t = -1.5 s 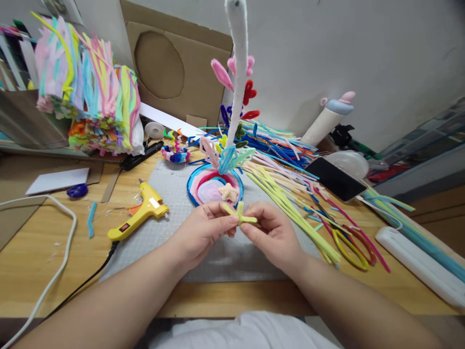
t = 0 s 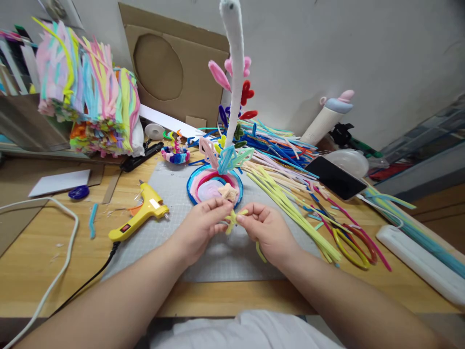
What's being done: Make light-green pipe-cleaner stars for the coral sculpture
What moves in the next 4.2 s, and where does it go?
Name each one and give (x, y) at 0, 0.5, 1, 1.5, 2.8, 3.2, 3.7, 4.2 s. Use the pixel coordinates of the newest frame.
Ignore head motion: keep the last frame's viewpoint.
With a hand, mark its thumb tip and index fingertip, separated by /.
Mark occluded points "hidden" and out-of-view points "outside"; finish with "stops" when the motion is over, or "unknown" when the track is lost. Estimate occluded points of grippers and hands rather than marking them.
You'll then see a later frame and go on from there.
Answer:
left hand: (237, 207)/(237, 209) (239, 218)/(236, 216) (241, 217)/(237, 219) (238, 211)/(231, 216) (244, 228)/(233, 224) (243, 225)/(237, 218) (243, 221)/(239, 212) (237, 217)/(233, 221)
right hand: (236, 215)/(241, 220) (235, 215)/(237, 217) (248, 212)/(249, 215) (237, 228)/(233, 230) (245, 230)/(244, 233) (241, 226)/(245, 226) (239, 219)/(241, 221) (239, 216)/(238, 217)

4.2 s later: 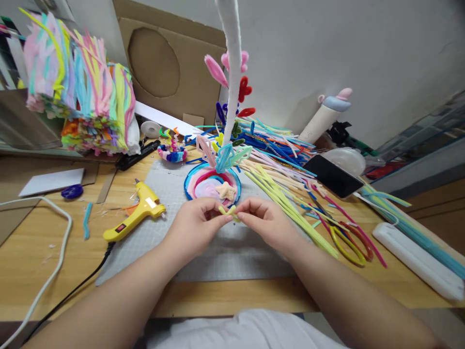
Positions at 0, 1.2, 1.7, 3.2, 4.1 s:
light-green pipe-cleaner star: (230, 213) (232, 223) (234, 219) (232, 213) (228, 208)
left hand: (234, 216)/(230, 221) (239, 224)/(231, 228) (239, 219)/(231, 223) (239, 219)/(235, 216) (234, 208)/(229, 209)
right hand: (236, 216)/(235, 217) (241, 219)/(240, 221) (246, 224)/(236, 224) (233, 215)/(235, 219) (236, 225)/(230, 229)

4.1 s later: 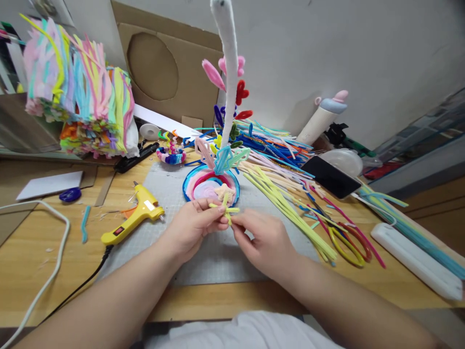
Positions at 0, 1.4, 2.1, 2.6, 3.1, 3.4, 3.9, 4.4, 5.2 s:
light-green pipe-cleaner star: (226, 209) (234, 216) (229, 214) (229, 213) (227, 209) (231, 221) (235, 228) (229, 215) (236, 219)
left hand: (232, 210)/(227, 211) (238, 219)/(230, 218) (235, 219)/(227, 221) (235, 218)/(231, 216) (233, 212)/(229, 212) (233, 223)/(234, 225) (239, 230)/(231, 229) (237, 218)/(230, 216) (232, 212)/(228, 208)
right hand: (235, 227)/(229, 230) (237, 221)/(239, 223) (239, 217)/(238, 218) (241, 214)/(240, 215) (235, 223)/(237, 227) (242, 229)/(234, 231) (246, 221)/(234, 224) (244, 225)/(233, 229) (245, 222)/(238, 221)

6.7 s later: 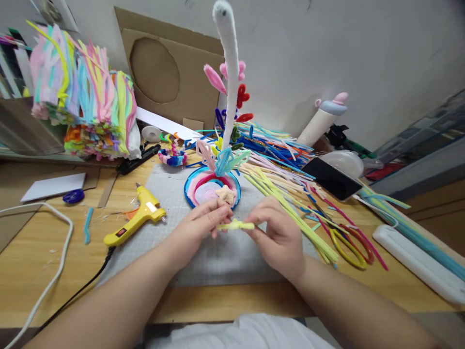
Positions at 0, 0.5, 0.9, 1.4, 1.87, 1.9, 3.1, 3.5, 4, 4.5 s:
light-green pipe-cleaner star: (235, 225) (229, 224) (238, 248) (237, 248) (237, 248) (237, 248) (236, 249) (236, 249) (236, 250) (233, 245)
beige pipe-cleaner star: (225, 195) (225, 195) (226, 195) (243, 191) (236, 198) (236, 198) (239, 209) (237, 208) (242, 193) (218, 195)
left hand: (232, 209)/(233, 219) (236, 225)/(227, 232) (250, 250)/(239, 253) (249, 250)/(237, 254) (246, 250)/(237, 255) (246, 250)/(237, 255) (245, 250)/(234, 254) (244, 252)/(235, 255) (244, 252)/(236, 255) (242, 248)/(231, 252)
right hand: (247, 225)/(245, 228) (241, 210)/(237, 214) (226, 204)/(228, 184) (251, 193)/(241, 189) (244, 200)/(239, 192) (244, 200)/(239, 192) (237, 207)/(234, 197) (237, 205)/(236, 194) (242, 194)/(240, 183) (266, 183)/(258, 173)

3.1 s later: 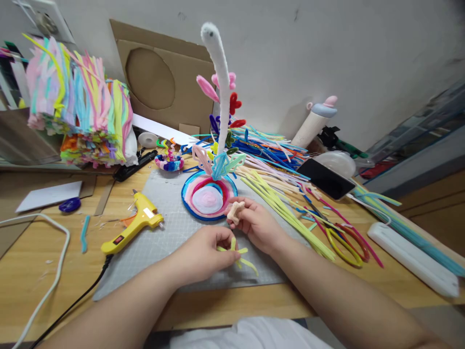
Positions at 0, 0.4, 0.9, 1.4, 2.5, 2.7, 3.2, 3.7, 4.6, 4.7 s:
light-green pipe-cleaner star: (235, 253) (234, 253) (234, 255) (231, 250) (239, 263) (230, 260) (234, 260) (220, 271) stops
beige pipe-cleaner star: (235, 212) (234, 211) (239, 197) (215, 199) stops
long light-green pipe cleaner: hidden hidden hidden hidden hidden (270, 160) (256, 234) (242, 239) (230, 236) (229, 236)
left hand: (243, 254)/(233, 258) (242, 255)/(233, 259) (242, 256)/(234, 259) (240, 251)/(229, 256) (241, 247)/(226, 250) (233, 248)/(220, 247) (224, 250)/(230, 245) (236, 241)/(235, 244) (228, 236)/(224, 239) (229, 236)/(225, 238)
right hand: (233, 211)/(231, 201) (233, 209)/(233, 198) (239, 198)/(236, 187) (261, 187)/(253, 177) (272, 180)/(268, 182) (279, 167)/(270, 162) (269, 244)/(253, 239) (243, 242)/(239, 242) (230, 234)/(228, 243) (230, 233)/(228, 243)

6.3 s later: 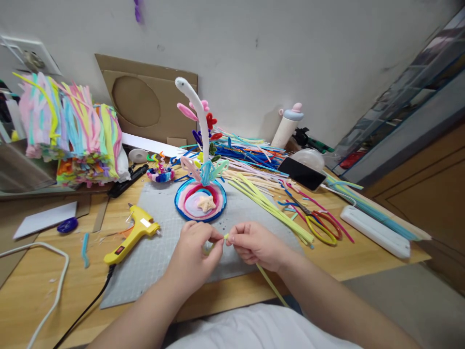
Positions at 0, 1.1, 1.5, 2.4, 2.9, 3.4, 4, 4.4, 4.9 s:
long light-green pipe cleaner: (262, 271) (263, 275) (263, 276) (265, 285) (268, 292) (271, 299) (268, 301) (295, 269) (277, 308)
left hand: (219, 242)/(222, 245) (222, 254)/(229, 251) (224, 249)/(232, 248) (226, 249)/(230, 253) (222, 255)/(225, 260) (227, 260)/(230, 269) (226, 260)/(231, 270) (224, 267)/(228, 272) (228, 265)/(236, 271)
right hand: (225, 239)/(233, 245) (230, 251)/(234, 253) (231, 249)/(236, 252) (235, 250)/(236, 255) (235, 267)/(244, 270) (240, 264)/(247, 267) (239, 263)/(248, 263) (241, 277)/(254, 280) (241, 271)/(242, 274)

